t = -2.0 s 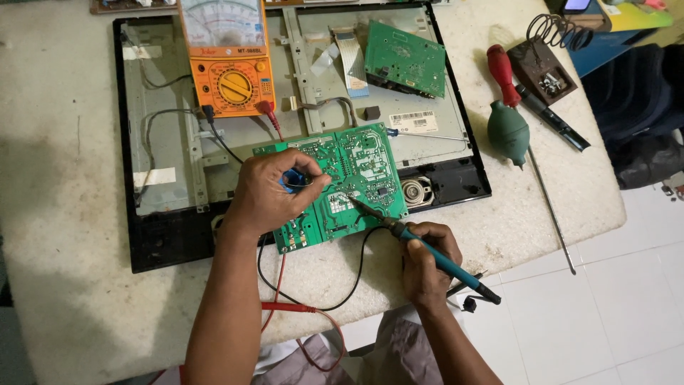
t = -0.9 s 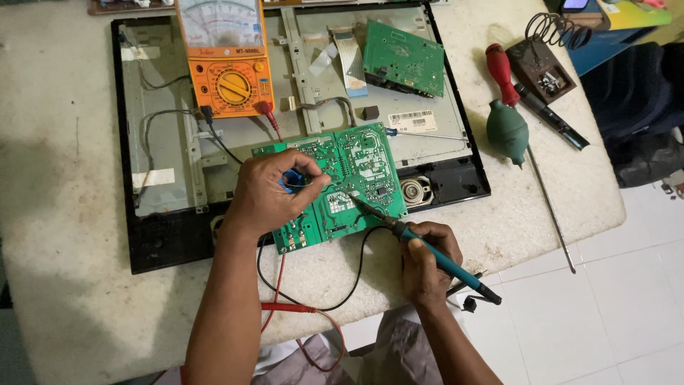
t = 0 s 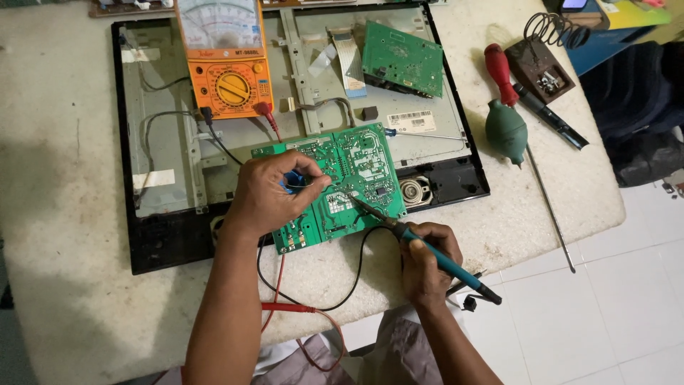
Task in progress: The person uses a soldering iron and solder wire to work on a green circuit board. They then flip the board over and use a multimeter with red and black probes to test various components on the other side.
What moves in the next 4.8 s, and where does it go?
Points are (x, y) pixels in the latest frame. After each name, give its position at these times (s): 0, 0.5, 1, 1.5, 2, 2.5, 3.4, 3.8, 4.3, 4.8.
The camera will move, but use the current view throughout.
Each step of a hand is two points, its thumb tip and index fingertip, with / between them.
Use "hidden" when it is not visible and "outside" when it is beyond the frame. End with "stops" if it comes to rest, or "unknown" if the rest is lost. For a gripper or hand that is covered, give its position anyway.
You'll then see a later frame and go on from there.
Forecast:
green and tan power circuit board: (329, 187) (329, 187) (329, 187) (329, 187) (329, 187) (329, 187) (329, 185) (332, 181) (350, 152) (347, 150)
teal soldering iron: (433, 255) (434, 255) (434, 254) (437, 251) (587, 181) (651, 80) (589, 64) stops
blue solder wire spool: (292, 180) (292, 180) (294, 180) (291, 179) (250, 161) (247, 162) (238, 153) (224, 156) (257, 168) (272, 179)
left hand: (324, 179)/(318, 176) (324, 178)/(318, 176) (324, 179)/(319, 176) (323, 177)/(316, 174) (275, 137)/(263, 140) (274, 139)/(262, 143) (255, 128)/(243, 135) (254, 129)/(240, 135) (292, 149)/(271, 139) (298, 161)/(270, 144)
right hand: (413, 241)/(414, 235) (412, 240)/(414, 235) (413, 240)/(415, 236) (425, 241)/(426, 225) (579, 161)/(578, 165) (639, 62)/(636, 68) (403, 173)/(413, 156) (379, 172)/(391, 162) (411, 153)/(409, 139) (398, 158)/(414, 135)

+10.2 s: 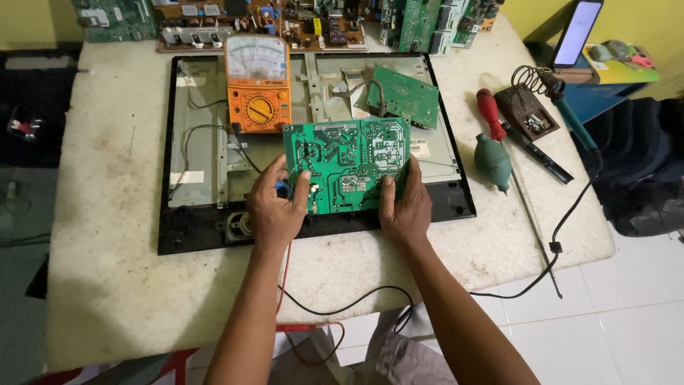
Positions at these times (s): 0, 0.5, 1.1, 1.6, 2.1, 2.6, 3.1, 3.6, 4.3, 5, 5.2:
green and tan power circuit board: (347, 166) (348, 166) (382, 174) (359, 205) (352, 217) (335, 223) (334, 214) (334, 211) (325, 210) stops
blue solder wire spool: (282, 188) (281, 187) (296, 161) (282, 168) (269, 174) stops
left hand: (307, 176)/(284, 158) (303, 178)/(284, 157) (326, 165)/(319, 138) (306, 137)/(307, 132) (299, 210)/(283, 183) (333, 279)/(304, 240) (331, 269)/(307, 235) (318, 262)/(293, 240) (310, 259)/(303, 240) stops
right hand: (388, 179)/(410, 153) (390, 182)/(408, 157) (433, 195)/(427, 177) (377, 248)/(375, 251) (369, 253)/(369, 256) (353, 295)/(360, 271) (360, 286)/(385, 236) (370, 272)/(385, 236) (357, 272)/(369, 237) stops

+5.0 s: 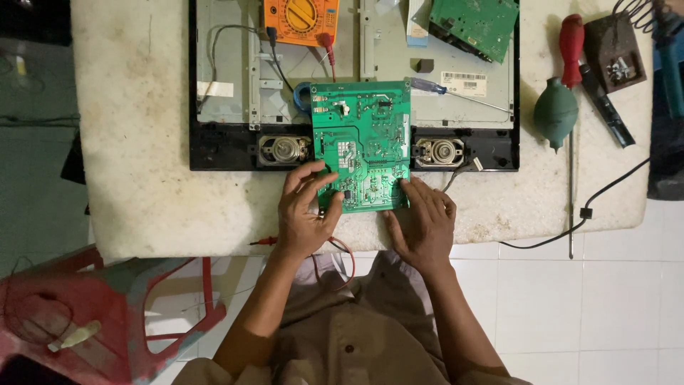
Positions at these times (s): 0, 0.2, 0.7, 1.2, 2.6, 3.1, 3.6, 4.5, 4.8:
green and tan power circuit board: (361, 148) (361, 148) (361, 148) (361, 148) (361, 148) (361, 148) (362, 150) (405, 180) (384, 157)
red multimeter probe: (271, 241) (271, 241) (271, 241) (271, 241) (281, 232) (498, 235) (498, 207) (492, 161) (464, 177)
left hand: (339, 195)/(337, 177) (339, 195)/(337, 176) (339, 193)/(336, 176) (339, 194)/(337, 175) (281, 247)/(279, 225) (377, 240)/(372, 216) (332, 179)/(316, 163) (344, 180)/(350, 186) (334, 160)/(338, 163)
right hand: (383, 212)/(402, 181) (382, 211)/(401, 181) (383, 211)/(400, 181) (384, 211)/(401, 181) (400, 223)/(413, 200) (524, 242)/(491, 235) (488, 203)/(476, 185) (510, 192)/(508, 176) (435, 185)/(467, 176)

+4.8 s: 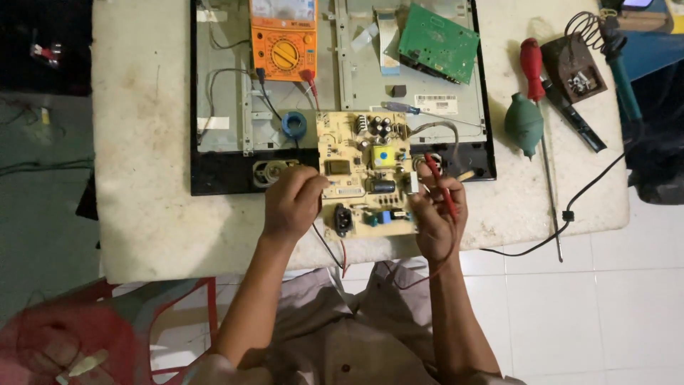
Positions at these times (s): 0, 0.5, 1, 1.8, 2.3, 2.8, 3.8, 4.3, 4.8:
green and tan power circuit board: (368, 173) (359, 168) stops
red multimeter probe: (441, 186) (422, 189) (419, 191) (420, 191) (419, 192) (420, 192) (420, 191) (419, 192) (416, 188)
left hand: (322, 179)/(325, 181) (317, 173)/(321, 172) (316, 175)/(320, 173) (316, 174)/(320, 173) (315, 174)/(320, 174) (316, 174)/(321, 173) (314, 175)/(319, 173) (316, 176)/(321, 173) (317, 176)/(317, 166)
right hand: (415, 196)/(443, 185) (393, 195)/(412, 187) (391, 205)/(409, 193) (391, 194)/(407, 191) stops

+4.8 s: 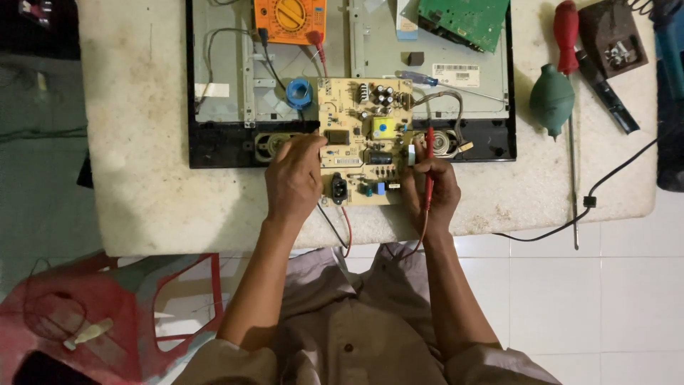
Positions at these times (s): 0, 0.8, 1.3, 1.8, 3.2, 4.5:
red multimeter probe: (430, 168) (425, 164) (504, 166) (597, 165) (427, 218) (372, 273)
left hand: (323, 152)/(323, 141) (319, 154)/(323, 141) (321, 162)/(326, 147) (316, 164)/(315, 149) (294, 192)/(293, 199) (293, 255)/(301, 232)
right hand: (402, 170)/(415, 170) (394, 169)/(407, 166) (490, 159)/(487, 153) (563, 154)/(574, 150) (396, 217)/(405, 217) (349, 283)/(349, 290)

